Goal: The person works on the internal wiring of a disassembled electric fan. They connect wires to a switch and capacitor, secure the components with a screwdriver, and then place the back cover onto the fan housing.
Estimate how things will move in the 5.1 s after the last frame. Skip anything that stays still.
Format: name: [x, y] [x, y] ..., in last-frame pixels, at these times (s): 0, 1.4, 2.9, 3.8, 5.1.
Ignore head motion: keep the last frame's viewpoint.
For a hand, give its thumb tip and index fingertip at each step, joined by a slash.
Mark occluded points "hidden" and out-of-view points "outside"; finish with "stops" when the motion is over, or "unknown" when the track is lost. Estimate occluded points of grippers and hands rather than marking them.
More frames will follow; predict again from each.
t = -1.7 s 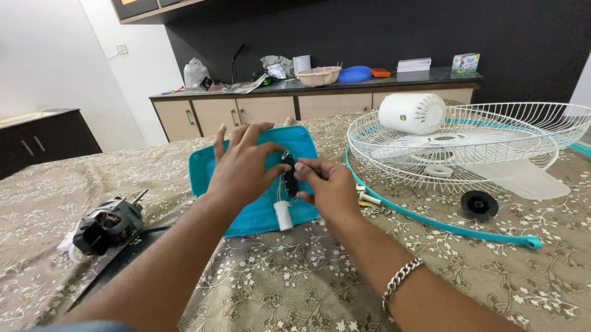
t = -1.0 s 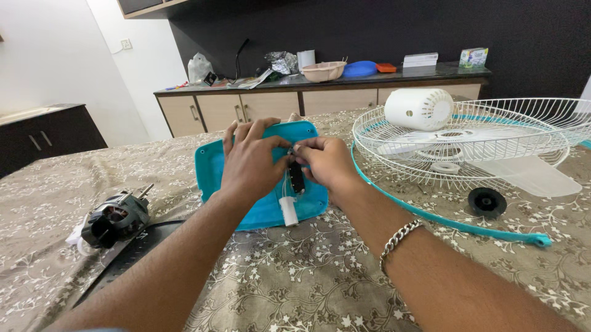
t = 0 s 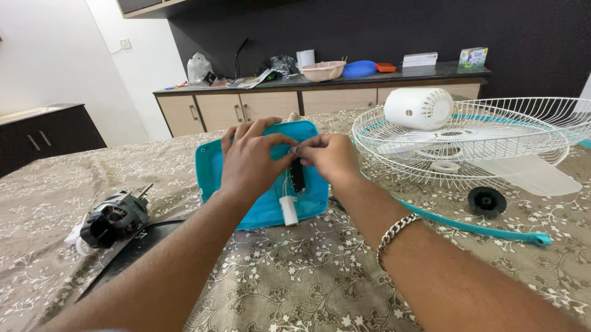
green-handled screwdriver: hidden [344, 174] [305, 154] [303, 153] hidden
right hand: [296, 150]/[300, 150] [340, 170]/[340, 172] [297, 160]/[303, 147] [295, 158]/[300, 147] [306, 164]/[288, 138]

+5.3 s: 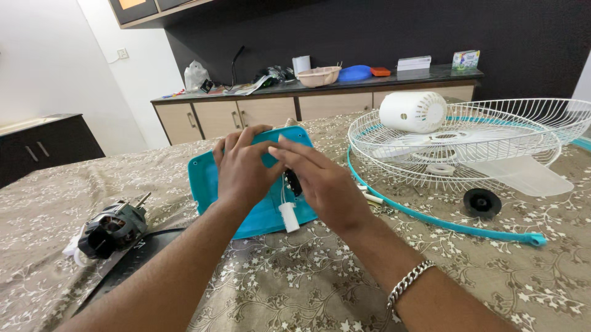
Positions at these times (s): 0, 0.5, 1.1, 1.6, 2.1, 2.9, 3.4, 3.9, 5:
left hand: [285, 164]/[277, 149] [285, 167]/[278, 153] [283, 167]/[277, 156] [283, 170]/[277, 152] [283, 170]/[275, 144] [282, 173]/[276, 155] [283, 171]/[281, 156] [285, 168]/[276, 155] [289, 177]/[280, 154]
right hand: [295, 172]/[275, 149] [289, 173]/[271, 150] [285, 167]/[266, 142] [278, 171]/[267, 148] [290, 175]/[274, 144] [283, 173]/[268, 154] [290, 180]/[268, 161] [296, 175]/[273, 157] [295, 144]/[295, 131]

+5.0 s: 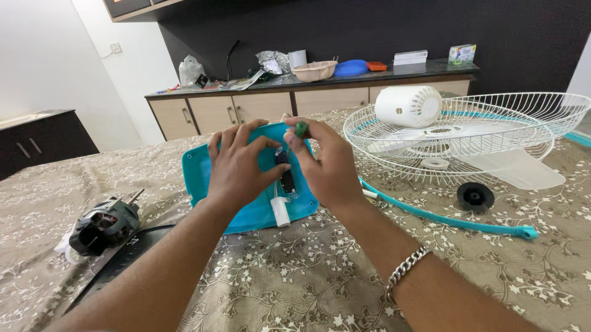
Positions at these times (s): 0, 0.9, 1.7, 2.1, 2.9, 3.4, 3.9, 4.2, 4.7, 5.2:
green-handled screwdriver: [299, 131] [294, 207] [315, 186] [299, 189] [309, 186] [312, 188] [311, 190] [309, 194] stops
white cylindrical capacitor: [280, 211] [280, 211] [280, 211] [280, 211] [277, 205] [262, 201] [237, 185] [240, 187] stops
left hand: [284, 172]/[274, 148] [179, 245]/[179, 245] [190, 251]/[180, 258] [232, 222]/[230, 221] [289, 216]/[254, 200] [268, 212]/[248, 190] [235, 188]/[225, 180] [237, 197]/[242, 191] [281, 206]/[274, 196] [291, 209]/[277, 189]
right hand: [289, 137]/[289, 124] [286, 215]/[293, 206] [299, 188]/[307, 197] [284, 199]/[284, 203] [297, 195]/[294, 191] [298, 198]/[303, 196] [302, 197]/[308, 195] [302, 200]/[308, 202] stops

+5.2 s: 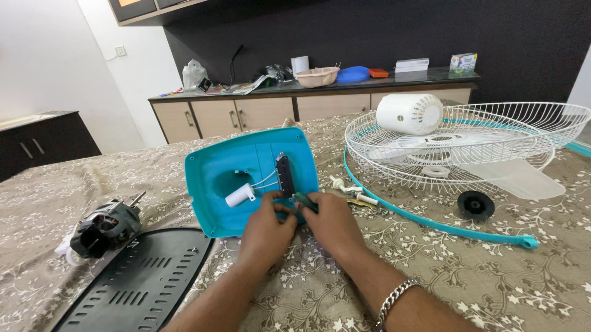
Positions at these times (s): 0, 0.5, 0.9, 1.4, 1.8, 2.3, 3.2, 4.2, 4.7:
left hand: [292, 216]/[278, 195] [292, 209]/[284, 196] [293, 204]/[289, 199] [291, 203]/[288, 201] [292, 202]/[290, 200] [290, 209]/[284, 203] [290, 202]/[285, 199] [292, 212]/[277, 198] [290, 207]/[277, 196]

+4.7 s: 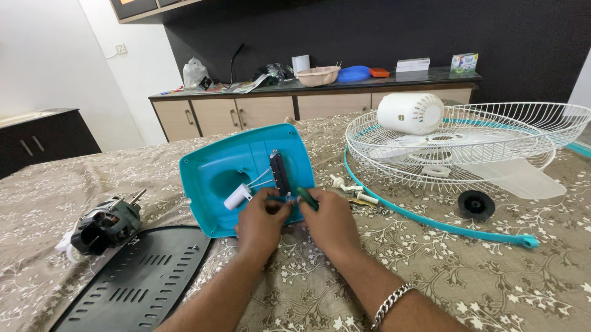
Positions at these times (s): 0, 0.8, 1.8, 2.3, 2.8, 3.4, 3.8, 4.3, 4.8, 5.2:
green-handled screwdriver: [307, 198] [308, 196] [306, 197] [307, 196] [305, 198] [302, 201] [297, 205] [292, 206] [297, 203] [300, 199]
left hand: [290, 205]/[277, 195] [284, 201]/[280, 197] [285, 206]/[282, 198] [288, 205]/[288, 197] [289, 206]/[288, 196] [288, 204]/[274, 192] [288, 206]/[272, 193] [287, 207]/[276, 194] [286, 218]/[277, 209] [286, 217]/[281, 216]
right hand: [302, 202]/[303, 203] [295, 199]/[296, 197] [292, 198]/[303, 199] [291, 199]/[302, 206] [297, 204]/[305, 195] [295, 207]/[300, 195] [296, 211]/[293, 196] [295, 213]/[291, 199] [298, 211]/[300, 199] [293, 201]/[310, 205]

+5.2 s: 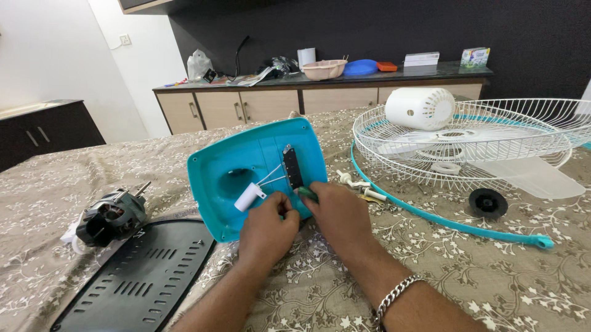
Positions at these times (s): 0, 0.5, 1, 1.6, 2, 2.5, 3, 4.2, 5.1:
green-handled screwdriver: [307, 194] [303, 196] [306, 193] [307, 197] [305, 197] [299, 199] [300, 202] [298, 202] [298, 184]
left hand: [292, 212]/[287, 210] [284, 206]/[282, 207] [285, 211]/[283, 211] [286, 208]/[285, 206] [286, 208]/[286, 208] [285, 209]/[286, 207] [286, 209]/[287, 205] [286, 209]/[287, 207] [294, 200]/[288, 193]
right hand: [300, 195]/[316, 199] [299, 204]/[304, 193] [295, 194]/[313, 198] [299, 201]/[310, 194] [296, 206]/[311, 198] [295, 206]/[307, 195] [294, 207]/[308, 193] [294, 205]/[302, 198] [302, 200]/[306, 190]

